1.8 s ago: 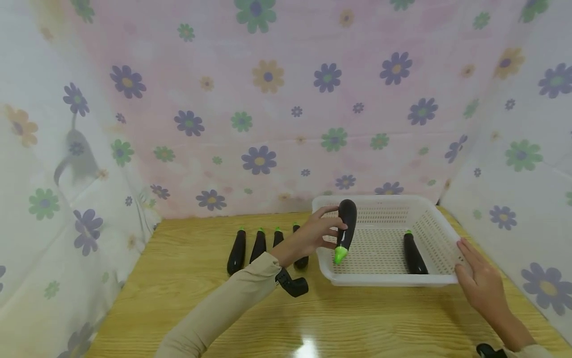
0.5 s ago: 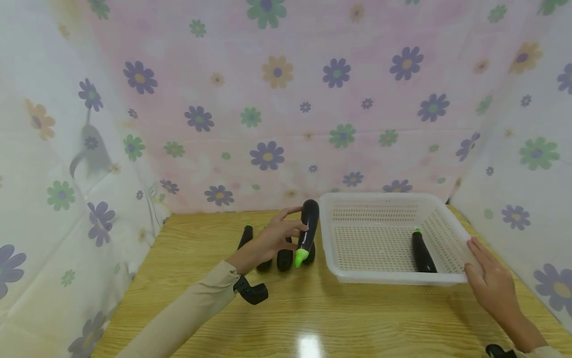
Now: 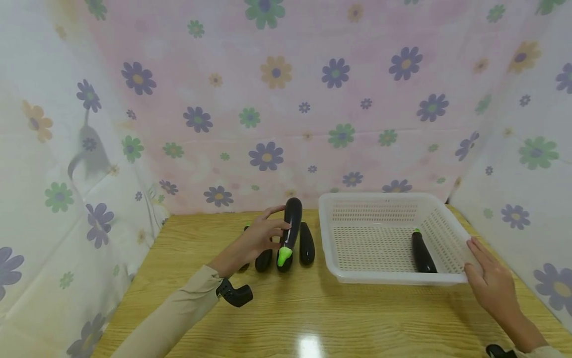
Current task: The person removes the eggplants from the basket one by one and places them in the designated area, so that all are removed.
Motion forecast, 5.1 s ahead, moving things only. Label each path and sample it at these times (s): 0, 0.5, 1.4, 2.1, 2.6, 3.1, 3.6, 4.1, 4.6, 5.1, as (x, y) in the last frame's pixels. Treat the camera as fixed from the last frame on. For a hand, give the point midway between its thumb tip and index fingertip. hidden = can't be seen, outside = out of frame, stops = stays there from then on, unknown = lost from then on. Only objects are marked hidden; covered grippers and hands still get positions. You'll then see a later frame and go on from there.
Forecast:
dark eggplant with green stem: (290, 229) (274, 223) (248, 223) (234, 227) (230, 234) (229, 240) (226, 244) stops
left hand: (293, 215) (276, 213) (253, 215) (237, 220) (233, 226) (231, 233) (226, 237) (228, 238) (222, 237) (228, 227)

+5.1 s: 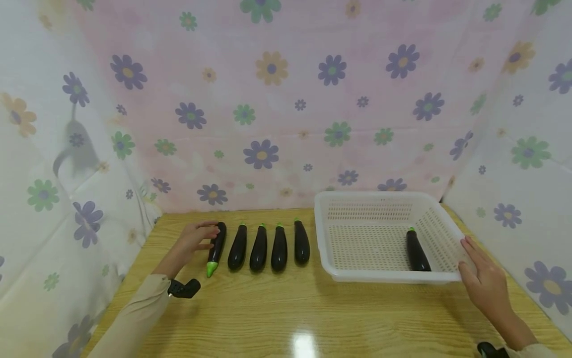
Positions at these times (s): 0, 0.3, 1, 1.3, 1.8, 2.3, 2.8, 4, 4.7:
left hand: (222, 226) (237, 217) (270, 206) (280, 203) (300, 201) (319, 202) (334, 204) (377, 210) (399, 219)

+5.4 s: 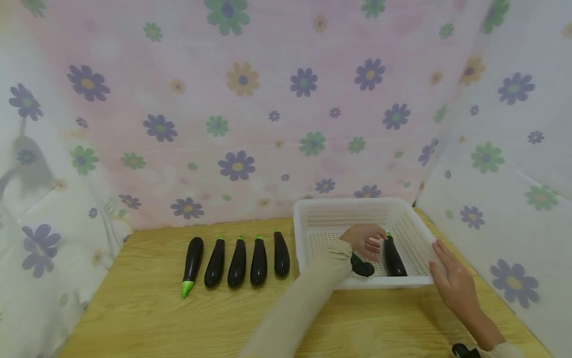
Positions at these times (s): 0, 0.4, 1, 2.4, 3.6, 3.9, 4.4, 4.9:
dark eggplant with green stem: (393, 257) (396, 258) (411, 255) (404, 244) (381, 236) (376, 238) (357, 240) (335, 239)
left hand: (392, 238) (400, 244) (412, 247) (411, 235) (390, 226) (386, 228) (367, 230) (344, 227)

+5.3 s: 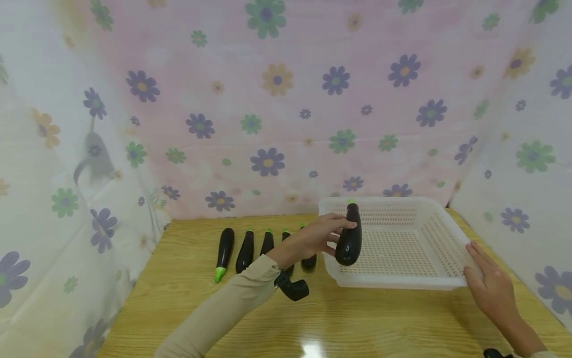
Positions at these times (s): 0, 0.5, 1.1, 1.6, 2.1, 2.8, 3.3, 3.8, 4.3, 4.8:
dark eggplant with green stem: (350, 235) (335, 236) (315, 235) (301, 234) (284, 237) (259, 237) (249, 238) (238, 239) (226, 239) (215, 243)
left hand: (359, 223) (343, 223) (324, 220) (309, 220) (292, 225) (266, 225) (256, 224) (245, 226) (230, 227) (220, 230)

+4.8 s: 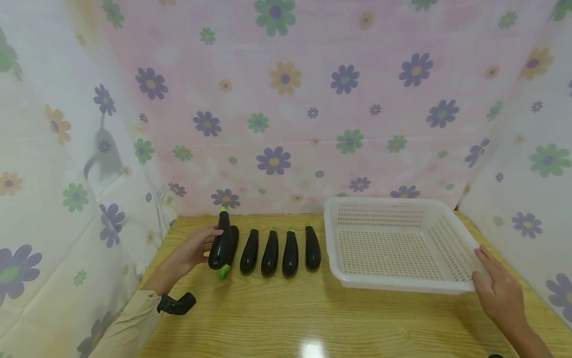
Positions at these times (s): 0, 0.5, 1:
left hand: (225, 228) (218, 232) (214, 234)

